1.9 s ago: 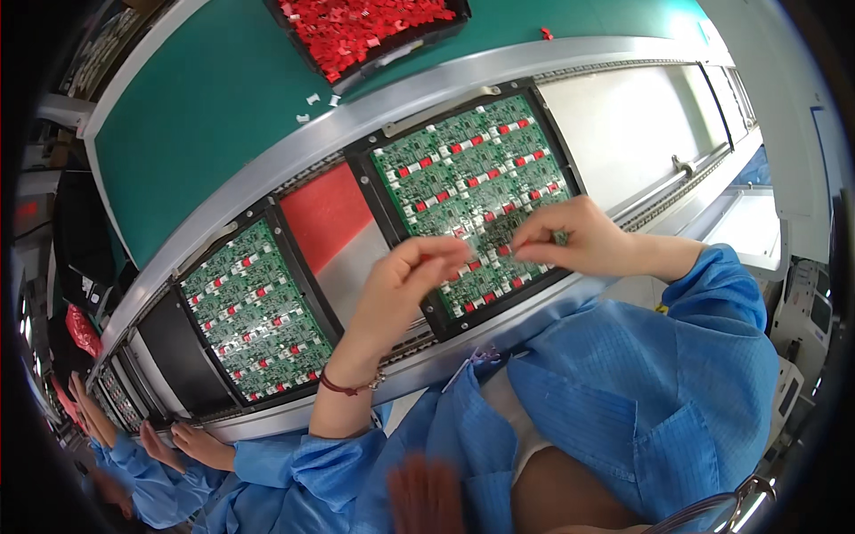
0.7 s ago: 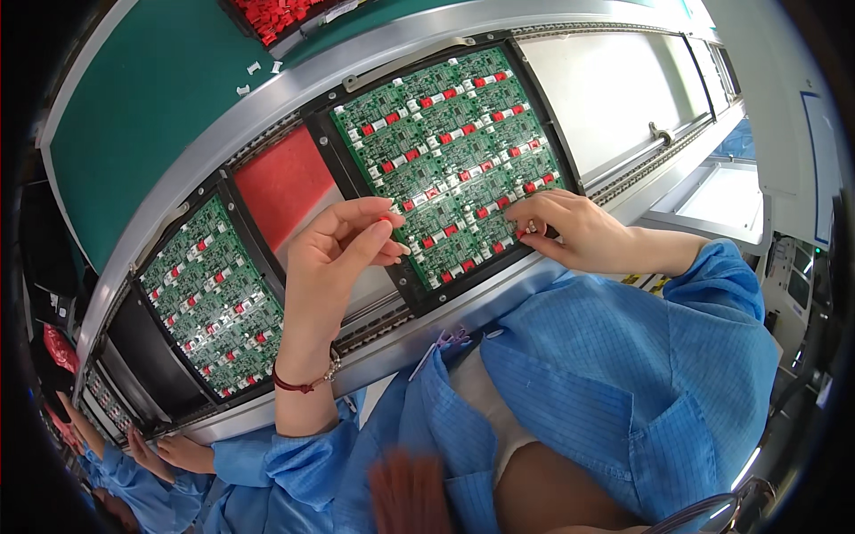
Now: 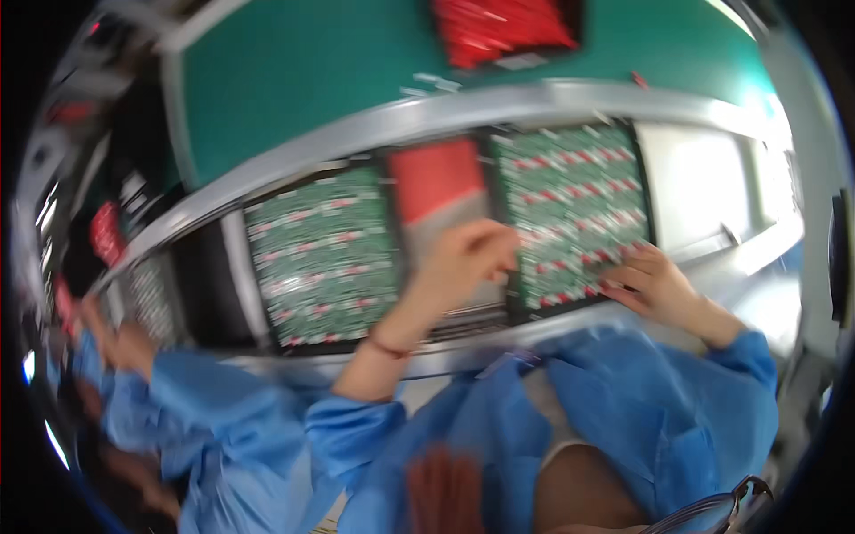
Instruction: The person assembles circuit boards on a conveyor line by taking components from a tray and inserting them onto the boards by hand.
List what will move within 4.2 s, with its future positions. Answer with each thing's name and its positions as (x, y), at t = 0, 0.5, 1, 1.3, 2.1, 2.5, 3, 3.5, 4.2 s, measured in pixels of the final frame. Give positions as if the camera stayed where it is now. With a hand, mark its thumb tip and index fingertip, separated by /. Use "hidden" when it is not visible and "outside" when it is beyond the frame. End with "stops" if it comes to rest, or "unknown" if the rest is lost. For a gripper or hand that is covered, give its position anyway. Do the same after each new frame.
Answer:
small red connector: hidden hidden hidden hidden (269, 195) (321, 205) (342, 204) hidden hidden
small red connector: hidden hidden hidden hidden hidden (489, 1) (436, 75) (385, 159) (365, 195)
left hand: (510, 235)/(520, 240) (407, 166)/(416, 181) (371, 170)/(379, 159) (367, 186)/(371, 166) (272, 197)/(269, 189) (330, 207)/(325, 199) (344, 208)/(341, 204) (338, 204)/(337, 195) (304, 201)/(305, 191)
right hand: (614, 289)/(608, 272) (547, 45)/(535, 31) (518, 36)/(512, 23) (513, 41)/(500, 24) (483, 38)/(478, 28) (489, 13)/(498, 6) (488, 24)/(478, 19) (402, 166)/(398, 160) (381, 192)/(375, 186)

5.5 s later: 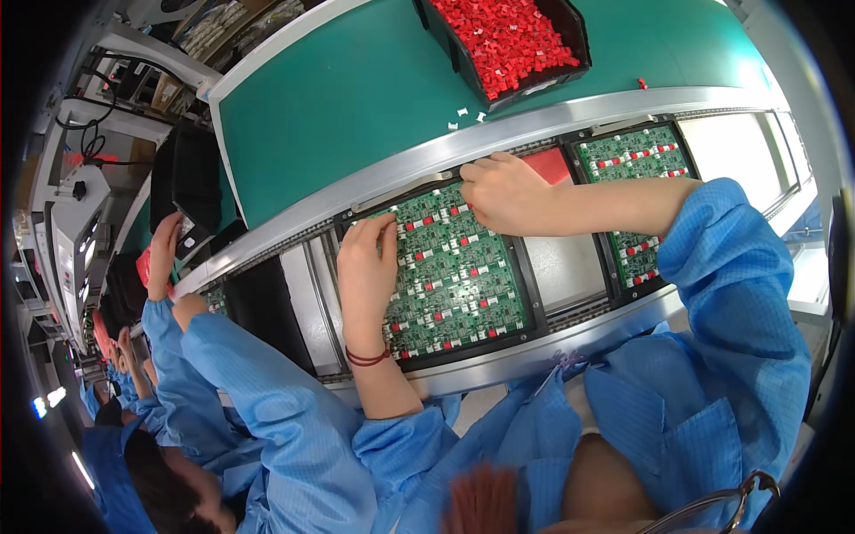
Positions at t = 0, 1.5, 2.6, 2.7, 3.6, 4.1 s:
small red connector: hidden hidden (459, 35) (460, 61) (391, 256) hidden
left hand: (391, 230)/(389, 221) (382, 236)/(381, 229) (392, 232)/(398, 212) (385, 220)/(406, 202) (383, 224)/(404, 216) (374, 206)/(386, 199)
right hand: (481, 205)/(483, 202) (468, 57)/(457, 30) (470, 46)/(464, 31) (453, 83)/(445, 68) (413, 246)/(404, 237) unknown

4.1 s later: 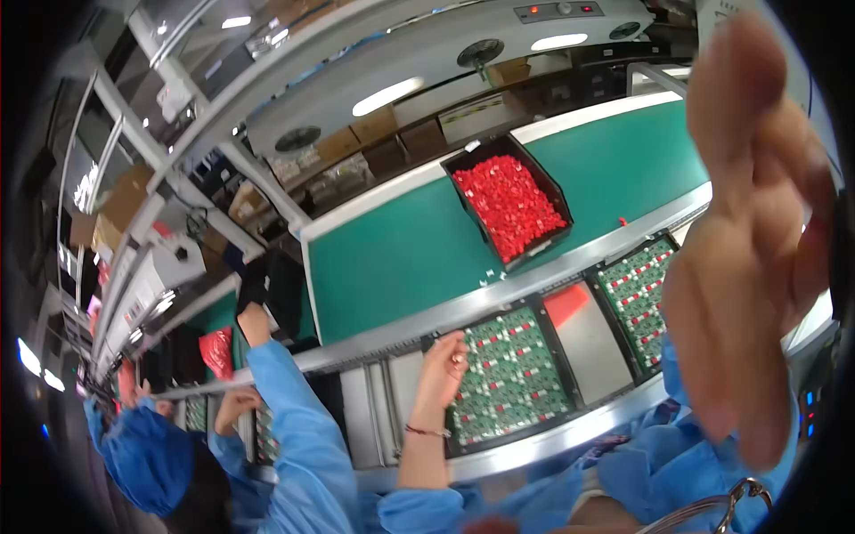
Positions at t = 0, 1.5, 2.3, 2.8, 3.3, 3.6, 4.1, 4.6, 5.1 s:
small red connector: hidden hidden hidden hidden (434, 359) (442, 359) (454, 358) (467, 358) (474, 358)
small red connector: hidden (577, 344) (578, 357) (572, 362) (569, 355) (561, 358) (560, 368) (557, 361) (554, 363)
left hand: (447, 343)/(455, 338) (418, 317)/(425, 320) (451, 338)/(453, 338) (454, 348)/(456, 342) (445, 341)/(452, 338) (440, 340)/(450, 338) (457, 352)/(454, 349) (467, 357)/(459, 354) (469, 359)/(464, 352)
right hand: (660, 202)/(608, 187) (586, 347)/(580, 342) (593, 365)/(583, 360) (583, 370)/(572, 361) (582, 364)/(571, 354) (576, 363)/(569, 357) (572, 375)/(567, 367) (568, 371)/(564, 362) (567, 372)/(561, 364)

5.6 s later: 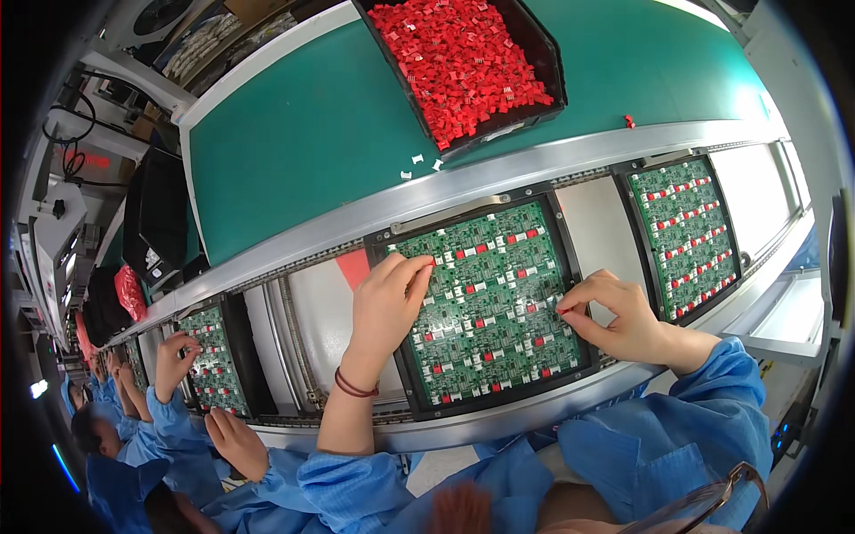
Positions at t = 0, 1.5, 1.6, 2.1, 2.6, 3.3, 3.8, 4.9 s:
small red connector: (560, 311) (511, 270) (496, 275) (491, 279) (401, 296) stops
left hand: (427, 271)/(426, 262) (400, 287)/(398, 269) (401, 276)/(405, 266) (404, 269)/(409, 274) (399, 265)/(405, 260) (349, 241)/(355, 233) (364, 262)/(361, 253) (377, 292)/(375, 291)
right hand: (572, 319)/(566, 309) (521, 272)/(515, 261) (510, 277)/(505, 267) (504, 281)/(500, 273) (558, 250)/(565, 239) (475, 173)/(481, 162) (454, 116)/(444, 104) (461, 105)/(456, 97)

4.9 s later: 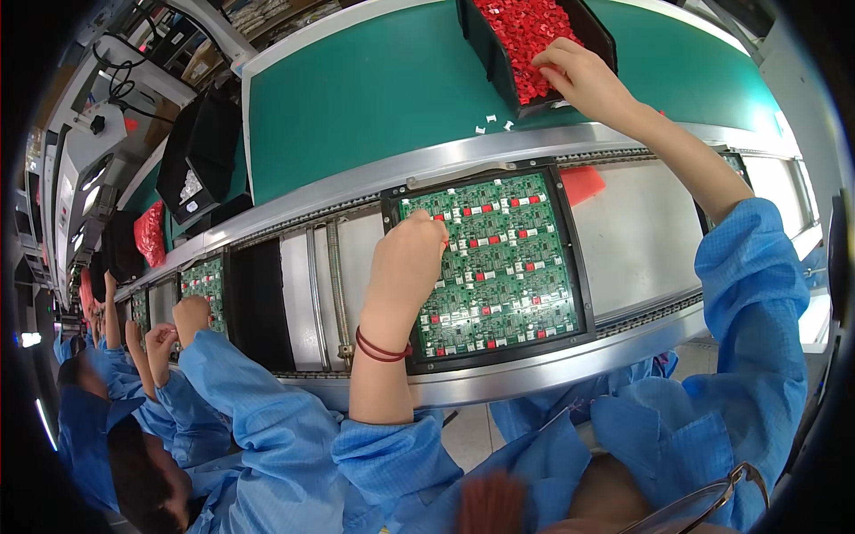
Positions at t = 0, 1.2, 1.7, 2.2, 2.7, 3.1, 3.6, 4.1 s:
small red connector: hidden hidden (545, 151) (547, 215) (542, 222) (550, 204) (548, 228) (549, 226)
small red connector: hidden hidden hidden hidden (467, 217) (445, 212) (452, 212) (446, 226)
left hand: (442, 242)/(439, 243) (444, 242)/(440, 231) (463, 212)/(465, 208) (451, 198)/(456, 200) (459, 217)/(465, 221) (444, 212)/(451, 209) (452, 221)/(449, 219) (446, 231)/(446, 220)
right hand: (545, 71)/(538, 66) (520, 81)/(520, 73) (554, 157)/(552, 151) (553, 220)/(543, 210) (548, 234)/(542, 224) (555, 216)/(557, 210) (554, 234)/(556, 228) (523, 112)/(516, 95)

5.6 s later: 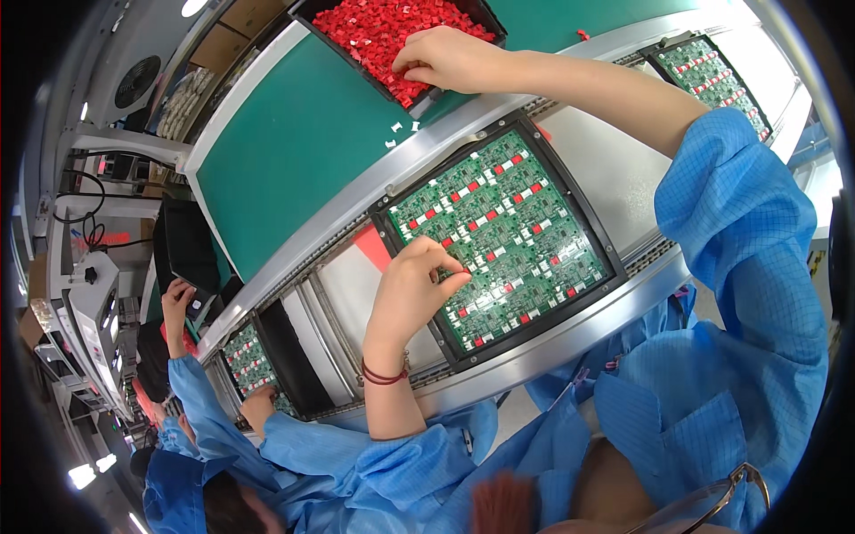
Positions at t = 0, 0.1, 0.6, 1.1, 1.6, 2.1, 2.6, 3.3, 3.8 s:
small red connector: (465, 271) (465, 271) (410, 236) hidden hidden hidden hidden hidden hidden
small red connector: hidden hidden hidden (568, 196) (564, 192) (563, 201) (556, 222) stops
small red connector: hidden hidden hidden hidden hidden hidden (415, 242) (442, 271) (483, 309)
left hand: (461, 284)/(458, 269) (461, 284)/(458, 268) (410, 240)/(404, 241) (422, 87)/(423, 80) (403, 85)/(396, 87) (368, 204)/(362, 191) (424, 249)/(412, 244) (446, 281)/(438, 268) (486, 318)/(476, 309)
right hand: (411, 75)/(401, 68) (412, 74)/(402, 67) (425, 85)/(422, 81) (577, 183)/(561, 194) (580, 194)/(559, 190) (571, 207)/(556, 197) (567, 230)/(556, 222) stops

